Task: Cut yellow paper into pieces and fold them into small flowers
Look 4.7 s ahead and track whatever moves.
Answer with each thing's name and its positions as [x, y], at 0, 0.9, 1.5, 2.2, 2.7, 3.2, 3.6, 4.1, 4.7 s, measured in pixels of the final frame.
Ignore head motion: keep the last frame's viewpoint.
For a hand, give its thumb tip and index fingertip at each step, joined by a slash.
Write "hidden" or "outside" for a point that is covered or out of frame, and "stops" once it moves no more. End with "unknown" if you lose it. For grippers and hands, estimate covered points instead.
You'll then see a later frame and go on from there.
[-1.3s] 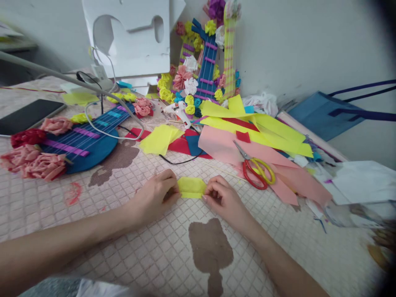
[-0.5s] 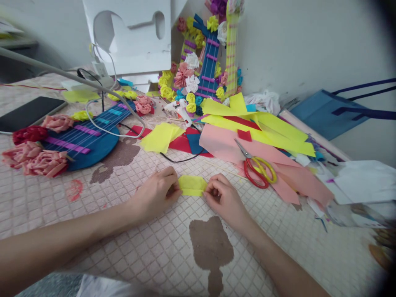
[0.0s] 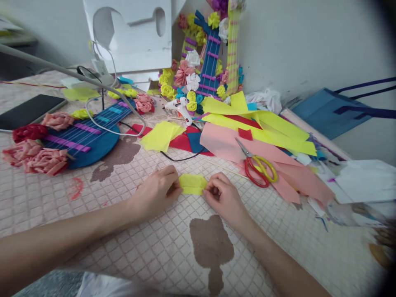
yellow paper piece: [192, 184] [193, 184] [193, 185] [195, 187] [194, 191] [195, 174] [206, 179] [207, 189] [205, 185]
left hand: [176, 187]/[176, 191] [180, 188]/[182, 189] [176, 187]/[179, 183] [192, 178]/[195, 173] [203, 180]/[204, 177] [200, 159]/[199, 157] [194, 173]/[198, 168] [192, 180]/[196, 180] [191, 180]/[192, 183]
right hand: [208, 192]/[209, 195] [205, 189]/[203, 191] [208, 191]/[207, 186] [210, 183]/[210, 183] [218, 174]/[217, 174] [218, 169]/[217, 169] [212, 176]/[215, 170] [211, 182]/[206, 175] [218, 201]/[218, 192]

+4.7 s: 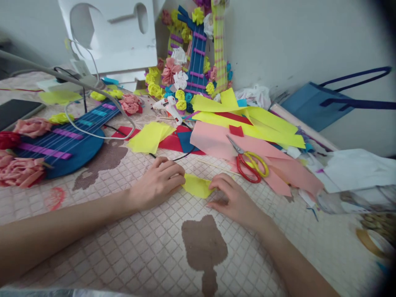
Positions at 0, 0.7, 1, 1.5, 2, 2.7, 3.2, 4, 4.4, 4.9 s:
left hand: [182, 182]/[183, 184] [178, 187]/[181, 188] [178, 189]/[180, 191] [180, 189]/[179, 191] [179, 189]/[178, 191] [179, 187]/[182, 180] [180, 186]/[186, 184] [182, 185]/[188, 186] [186, 194]/[186, 187] [182, 182]/[183, 186]
right hand: [210, 201]/[210, 192] [213, 195]/[208, 196] [212, 195]/[209, 197] [211, 192]/[211, 194] [210, 191]/[211, 194] [212, 190]/[210, 186] [208, 189]/[203, 187] [209, 190]/[202, 191] [205, 196]/[200, 196] [208, 185]/[206, 189]

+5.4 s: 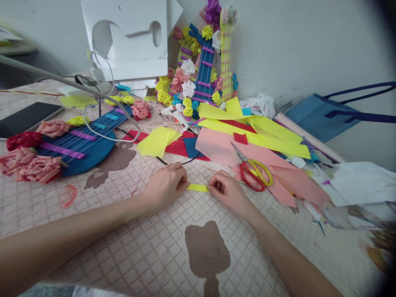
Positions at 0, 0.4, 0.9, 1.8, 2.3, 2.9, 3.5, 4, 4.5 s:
left hand: [185, 181]/[184, 185] [181, 182]/[185, 180] [187, 185]/[186, 184] [192, 181]/[189, 184] [190, 175]/[191, 182] [200, 182]/[198, 183] [196, 179]/[195, 180] stops
right hand: [211, 187]/[213, 191] [212, 188]/[212, 188] [212, 187]/[212, 189] [210, 188]/[210, 190] [209, 188]/[210, 190] [205, 191]/[204, 188] [208, 188]/[209, 193] [210, 184]/[209, 193] [209, 188]/[207, 189]

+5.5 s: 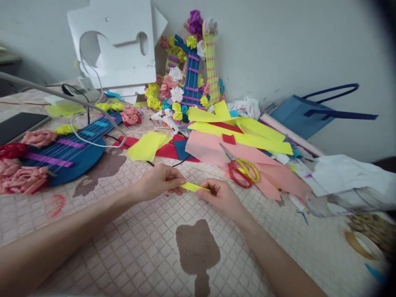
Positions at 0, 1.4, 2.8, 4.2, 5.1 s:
yellow paper piece: [193, 187] [222, 186] [217, 187] stops
yellow paper piece: hidden hidden hidden [164, 158] [178, 184]
red and yellow scissors: [240, 167] [240, 188] [232, 197] [240, 198] [240, 198]
left hand: [186, 182]/[184, 186] [211, 186]/[213, 184] [199, 167]/[199, 167] [169, 175]/[170, 178] [166, 190]/[177, 190]
right hand: [198, 191]/[199, 194] [243, 194]/[249, 189] [234, 201]/[237, 191] [190, 192]/[185, 180] [188, 200]/[183, 198]

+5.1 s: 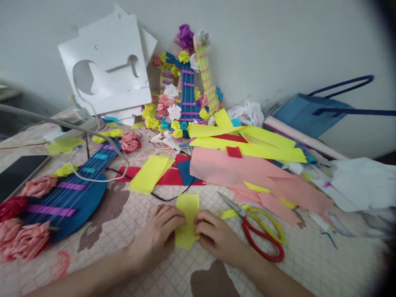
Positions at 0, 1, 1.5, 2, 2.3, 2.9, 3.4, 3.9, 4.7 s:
yellow paper piece: [187, 220] [187, 230] [189, 228] [188, 229] [188, 227] [188, 224] stops
left hand: [174, 229]/[187, 230] [177, 214]/[185, 205] [179, 242]/[182, 248] [178, 251]/[179, 254] [182, 243]/[180, 248] [181, 241]/[183, 244] [181, 244]/[179, 249] [178, 244]/[178, 251] [178, 239]/[178, 245]
right hand: [200, 237]/[194, 239] [201, 246]/[193, 247] [203, 248]/[197, 249] [198, 253]/[196, 256] [195, 247]/[196, 250] [195, 243]/[196, 247] stops

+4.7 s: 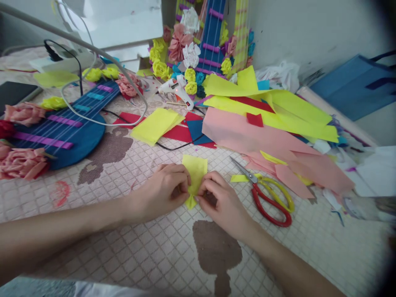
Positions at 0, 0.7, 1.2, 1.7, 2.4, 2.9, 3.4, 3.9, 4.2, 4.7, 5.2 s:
left hand: [183, 191]/[183, 195] [184, 193]/[185, 195] [184, 192]/[186, 196] [187, 192]/[189, 194] [186, 203]/[188, 196] [187, 199]/[185, 194] [185, 193]/[188, 196] [185, 202]/[190, 195] [185, 203]/[189, 193] [184, 196]/[187, 189] [177, 168]/[179, 162]
right hand: [201, 197]/[202, 200] [201, 196]/[201, 199] [200, 195]/[201, 200] [200, 196]/[198, 198] [198, 204]/[196, 197] [190, 202]/[195, 197] [190, 202]/[195, 197] [207, 194]/[202, 190] [209, 193]/[204, 190] [201, 196]/[200, 189] [207, 184]/[201, 176]

